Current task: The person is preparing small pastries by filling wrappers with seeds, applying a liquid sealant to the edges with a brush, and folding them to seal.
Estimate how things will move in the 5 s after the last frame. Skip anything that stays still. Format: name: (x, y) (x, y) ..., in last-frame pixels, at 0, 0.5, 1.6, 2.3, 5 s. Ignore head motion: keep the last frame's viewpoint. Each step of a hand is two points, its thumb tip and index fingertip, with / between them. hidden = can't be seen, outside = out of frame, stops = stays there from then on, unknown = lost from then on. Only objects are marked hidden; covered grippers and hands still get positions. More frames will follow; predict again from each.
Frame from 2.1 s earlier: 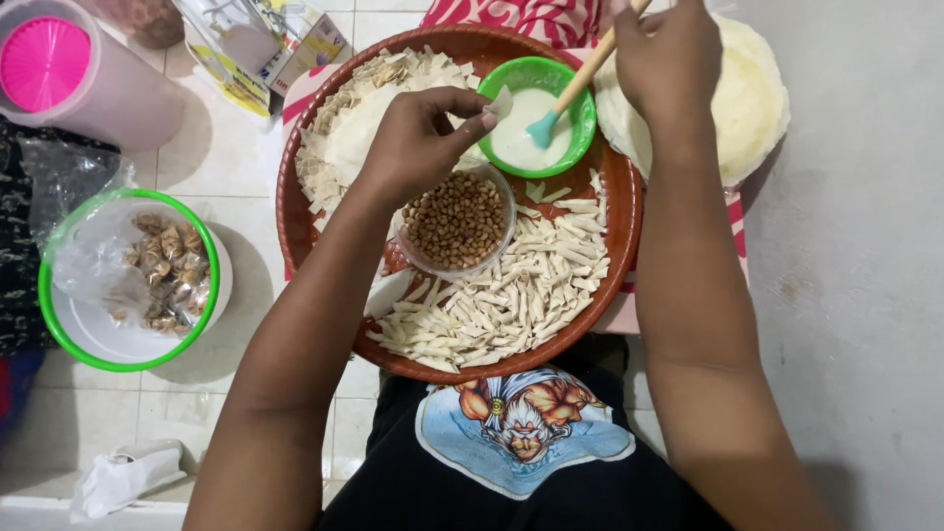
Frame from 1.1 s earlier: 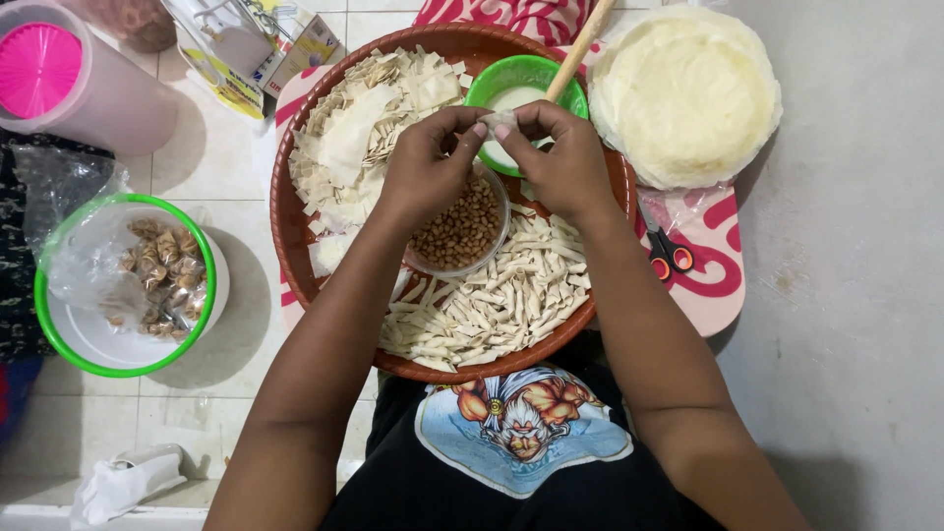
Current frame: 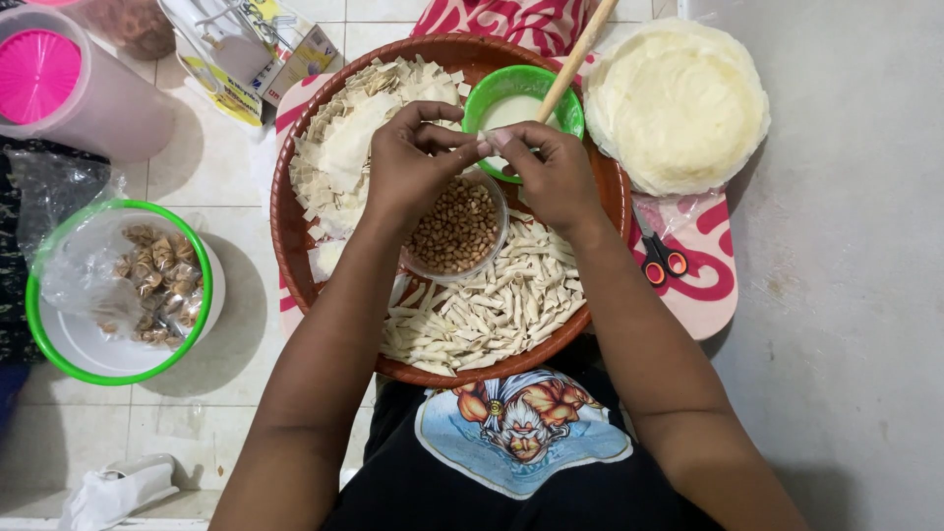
small translucent pastry wrapper: (488, 142) (488, 151) (479, 163) hidden hidden
left hand: (489, 148)/(465, 117) (497, 166)/(464, 129) (505, 181)/(470, 128) (528, 187)/(496, 100) (335, 245)/(324, 213)
right hand: (499, 135)/(487, 148) (510, 124)/(484, 153) (512, 126)/(464, 168) (541, 125)/(500, 183) outside/(874, 299)

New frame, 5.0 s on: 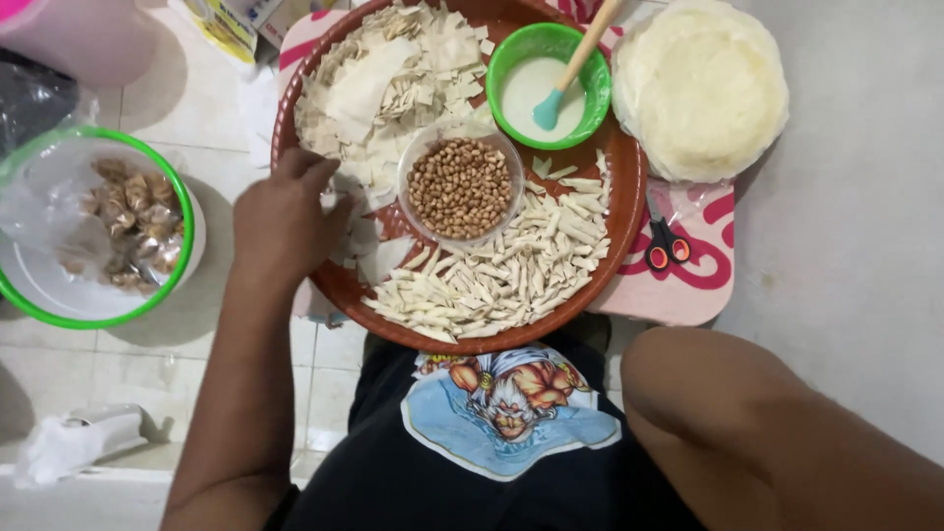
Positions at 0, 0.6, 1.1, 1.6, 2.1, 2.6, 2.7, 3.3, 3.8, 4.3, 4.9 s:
small translucent pastry wrapper: hidden hidden hidden (403, 158) (447, 160) (483, 116) (490, 101) (468, 72) (468, 76) (484, 92) (492, 100)
left hand: (345, 202)/(335, 167) (359, 193)/(341, 155) (350, 186)/(347, 178) (378, 158)/(375, 156) (440, 159)/(440, 157) (473, 128)/(480, 123) (474, 110)/(484, 118) (447, 86)/(444, 82) (450, 87)/(447, 84) (465, 102)/(461, 96) (477, 113)/(479, 105)
right hand: outside/(887, 293) (530, 192)/(518, 213) (533, 185)/(523, 212) (488, 188)/(472, 154) (463, 154)/(452, 153) (505, 104)/(505, 109) (517, 89)/(516, 98) (475, 169)/(476, 158) (473, 167)/(480, 160) (512, 114)/(511, 110) (499, 114)/(504, 104)

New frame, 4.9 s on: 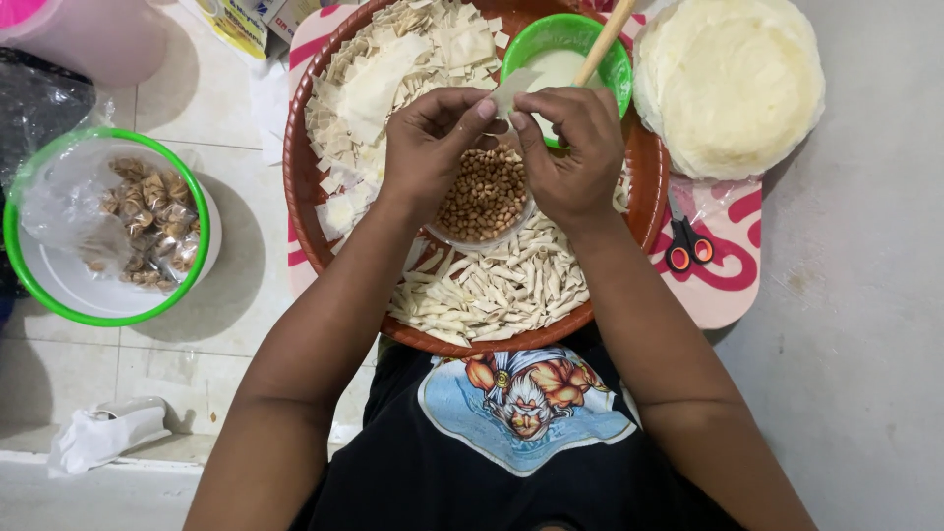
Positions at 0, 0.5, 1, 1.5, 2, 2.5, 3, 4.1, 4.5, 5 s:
small translucent pastry wrapper: (507, 96) (510, 92) (507, 98) (510, 94) (510, 98) (503, 110) (504, 115) (490, 117) (502, 121) (497, 106)
left hand: (491, 109)/(493, 100) (495, 105)/(493, 97) (506, 120)/(497, 95) (500, 113)/(496, 102) (496, 111)/(498, 100) (489, 110)/(494, 113) (495, 112)/(494, 109) (499, 125)/(483, 129) (495, 130)/(492, 128) (490, 117)/(494, 105)
right hand: (515, 111)/(521, 100) (508, 109)/(510, 104) (516, 107)/(510, 96) (518, 113)/(503, 93) (516, 119)/(501, 94) (518, 111)/(517, 90) (523, 117)/(508, 109) (503, 134)/(497, 112) (527, 121)/(518, 106) (519, 127)/(519, 127)

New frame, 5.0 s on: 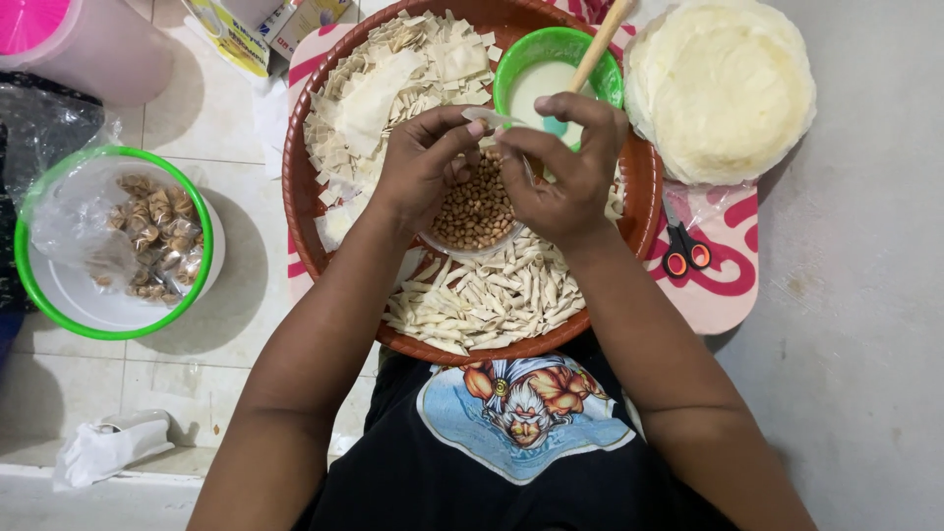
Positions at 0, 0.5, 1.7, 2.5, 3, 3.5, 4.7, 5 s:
small translucent pastry wrapper: (487, 118) (499, 114) (493, 108) (490, 103) (492, 102) (499, 105) (498, 130) (499, 144)
left hand: (481, 129)/(485, 117) (481, 127)/(486, 119) (481, 127)/(476, 121) (484, 129)/(478, 120) (492, 140)/(487, 118) (492, 135)/(491, 117) (496, 133)/(485, 132) (500, 145)/(480, 147)
right hand: (508, 137)/(508, 137) (497, 129)/(497, 118) (503, 127)/(515, 120) (493, 132)/(505, 123) (501, 127)/(508, 117) (506, 130)/(498, 115) (508, 129)/(497, 122) (505, 142)/(491, 139)

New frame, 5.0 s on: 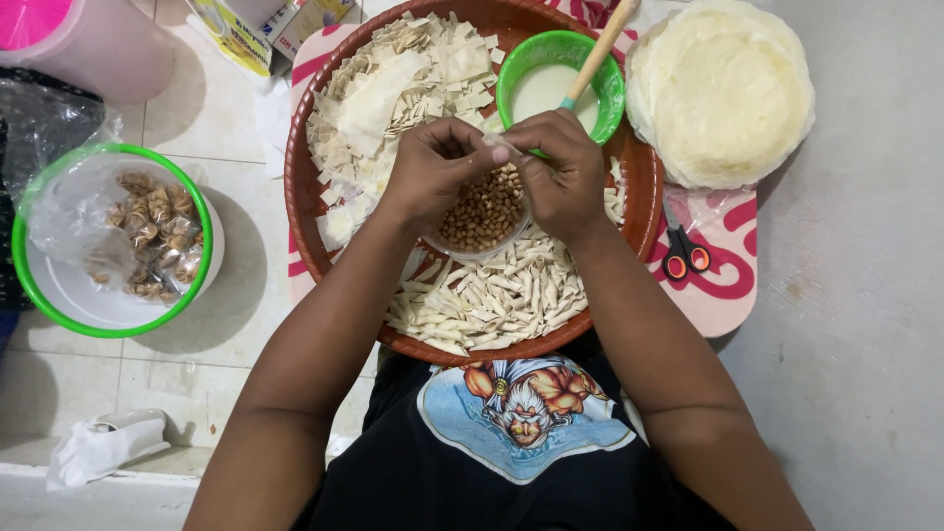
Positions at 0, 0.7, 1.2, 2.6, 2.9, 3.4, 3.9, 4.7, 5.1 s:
wooden-handled teal silicone brush: (590, 66) (590, 66) (590, 66) (590, 66) (590, 66) (590, 66) (590, 61) (637, 45) (617, 64)
small translucent pastry wrapper: (503, 146) (479, 155) (477, 150) (501, 133) (505, 132) (502, 124) (504, 111) (539, 85) (526, 83)
left hand: (503, 147)/(484, 148) (499, 160)/(465, 169) (498, 151)/(461, 167) (494, 146)/(491, 146) (494, 146)/(489, 130) (496, 140)/(487, 124) (500, 122)/(494, 111) (531, 97)/(531, 86) (516, 102)/(520, 93)
right hand: (509, 143)/(495, 141) (509, 164)/(478, 163) (509, 162)/(481, 161) (506, 135)/(507, 128) (511, 127)/(513, 126) (592, 102)/(584, 87) (595, 10)/(606, 17) outside/(681, 10) (638, 14)/(675, 28)

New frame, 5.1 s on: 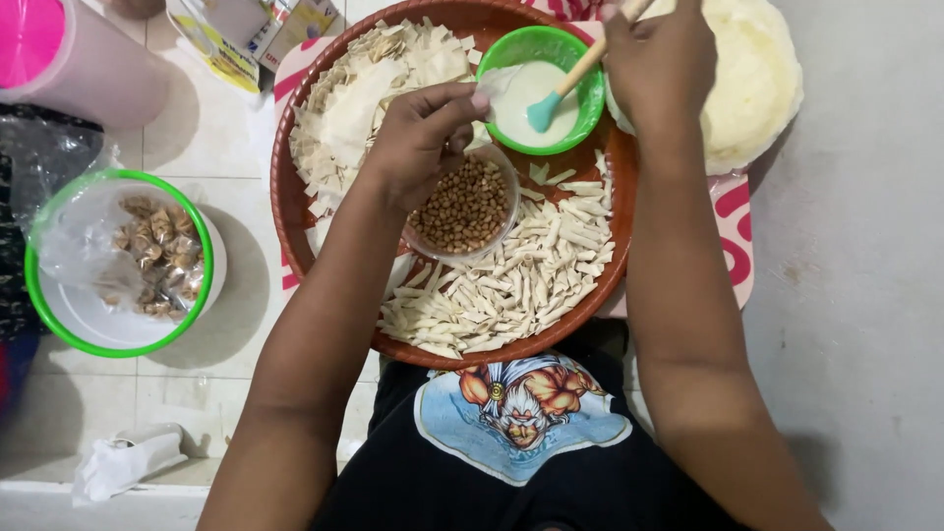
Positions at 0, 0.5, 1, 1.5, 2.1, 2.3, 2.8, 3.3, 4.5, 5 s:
small translucent pastry wrapper: (494, 86) (500, 105) (507, 114) (507, 119) (501, 125) (506, 130) hidden hidden hidden hidden
left hand: (485, 106)/(490, 96) (492, 117)/(494, 113) (506, 125)/(504, 120) (506, 129)/(506, 118) (506, 130)/(493, 130) (506, 130)/(489, 133) (506, 136)/(476, 143) (508, 135)/(464, 131) (509, 110)/(468, 114) (480, 98)/(467, 122)
right hand: (606, 6)/(645, 18) (508, 107)/(510, 107) (514, 112)/(513, 118) (514, 116)/(515, 122) (514, 118)/(503, 129) (524, 116)/(503, 131) (515, 127)/(485, 138) (527, 125)/(485, 148) (526, 121)/(484, 164) (500, 134)/(494, 142)

